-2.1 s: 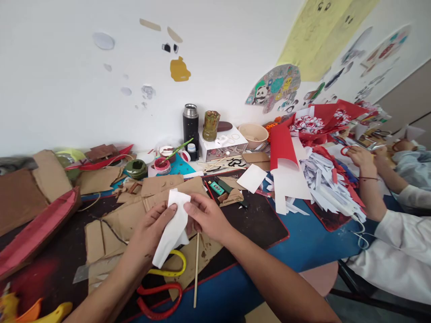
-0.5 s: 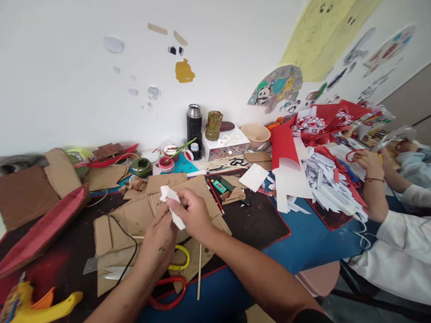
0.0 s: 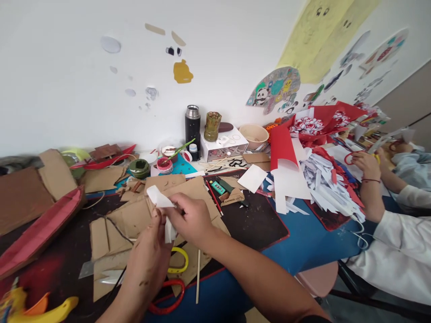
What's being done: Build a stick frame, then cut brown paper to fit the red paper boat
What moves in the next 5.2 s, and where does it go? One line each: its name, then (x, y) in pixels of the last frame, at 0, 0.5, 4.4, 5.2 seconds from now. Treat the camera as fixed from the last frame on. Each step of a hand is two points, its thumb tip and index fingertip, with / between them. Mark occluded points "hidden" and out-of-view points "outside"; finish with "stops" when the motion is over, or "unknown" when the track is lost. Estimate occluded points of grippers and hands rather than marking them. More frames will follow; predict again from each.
white tissue: (162, 206) (169, 228) (252, 207) (266, 195)
left hand: (175, 222)/(173, 212) (176, 229)/(169, 234) unknown
right hand: (163, 206)/(163, 204) (157, 223)/(163, 215) (255, 203)/(253, 217) (269, 198)/(264, 206)

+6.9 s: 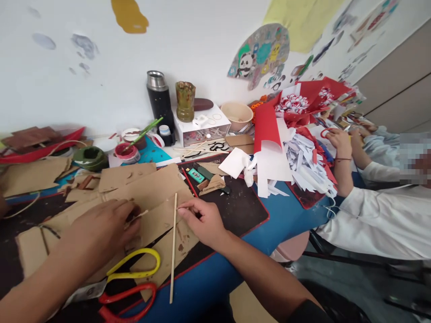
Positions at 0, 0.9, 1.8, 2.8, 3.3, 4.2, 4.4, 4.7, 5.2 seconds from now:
long wooden stick: (174, 247) (174, 247) (179, 210) (197, 150) stops
clear plastic ruler: hidden hidden hidden hidden (61, 273) (61, 273) (66, 268) (61, 278) (71, 255)
left hand: (138, 216)/(136, 218) (185, 169)/(186, 170) (146, 198)/(146, 206) (163, 214)/(165, 207) (147, 307)/(163, 280) (151, 294)/(155, 274) (151, 295)/(155, 274) (145, 297)/(154, 277) (135, 302)/(150, 277)
right hand: (177, 209)/(176, 210) (195, 198)/(192, 200) (210, 188)/(205, 192) (207, 186)/(206, 190) (169, 217)/(170, 220) (135, 244)/(133, 232) (141, 245)/(139, 237) (142, 238)/(141, 232) (138, 238)/(139, 223)

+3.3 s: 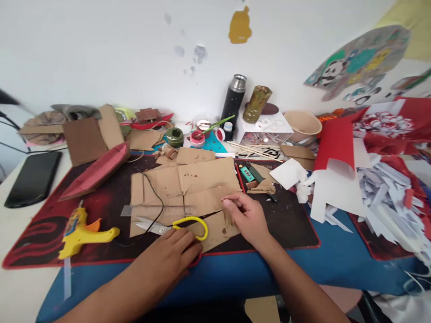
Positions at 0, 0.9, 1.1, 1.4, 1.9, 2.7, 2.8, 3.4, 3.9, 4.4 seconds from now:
red paper boat: (96, 172) (96, 172) (96, 172) (96, 172) (96, 172) (99, 166) (101, 166) (167, 178) (180, 174) (197, 187)
clear plastic ruler: (148, 212) (148, 212) (150, 207) (148, 212) (153, 199) (190, 192) (188, 192) hidden hidden hidden
left hand: (187, 265)/(202, 251) (192, 256)/(199, 242) (192, 256)/(199, 242) (188, 256)/(198, 243) (179, 256)/(194, 242) (106, 170)/(89, 154) (106, 170)/(91, 156) (161, 191)/(164, 156) (174, 184)/(176, 149) (174, 187)/(159, 165)
right hand: (223, 200)/(221, 203) (188, 211)/(187, 202) (191, 214)/(190, 207) (194, 209)/(192, 204) (190, 208)/(191, 197) (205, 199)/(203, 195) (195, 198)/(194, 193) (194, 176)/(191, 178) (205, 174)/(204, 184) (224, 166)/(223, 181)

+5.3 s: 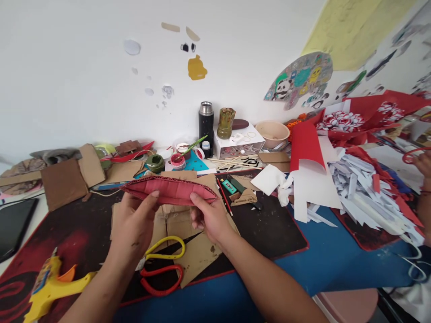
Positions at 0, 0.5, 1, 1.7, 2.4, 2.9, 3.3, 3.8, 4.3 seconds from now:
red paper boat: (170, 190) (168, 189) (171, 190) (168, 192) (168, 191) (163, 193) (155, 201) (147, 200) (158, 202)
left hand: (165, 190)/(158, 186) (173, 188)/(166, 184) (177, 189)/(170, 184) unknown
right hand: (191, 192)/(193, 207) (184, 199)/(187, 206) (188, 199)/(198, 210) (188, 199)/(198, 208) (188, 199)/(200, 210) (185, 199)/(195, 214) (183, 205)/(195, 213) (182, 204)/(181, 199) (183, 203)/(192, 210)

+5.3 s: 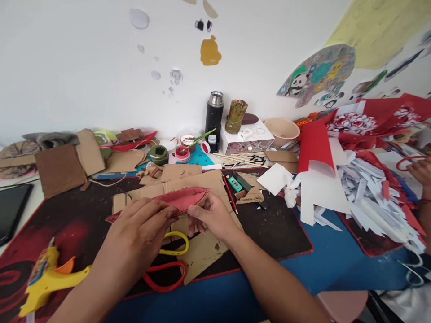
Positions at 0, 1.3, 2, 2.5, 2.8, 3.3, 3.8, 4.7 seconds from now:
red paper boat: (168, 202) (168, 218) (165, 217) (166, 219) (162, 226) (170, 202) (165, 194) (160, 195)
left hand: (173, 217)/(182, 215) (177, 225)/(186, 193) (165, 226)/(182, 193) (173, 223)/(185, 193) (183, 218)/(191, 185) (162, 202)/(165, 186) (161, 200)/(164, 197) (147, 191)/(148, 186)
right hand: (184, 207)/(187, 202) (171, 230)/(175, 209) (176, 222)/(179, 207) (175, 221)/(178, 207) (172, 226)/(175, 208) (189, 202)/(190, 193) (184, 206)/(189, 189) (177, 209)/(179, 190)

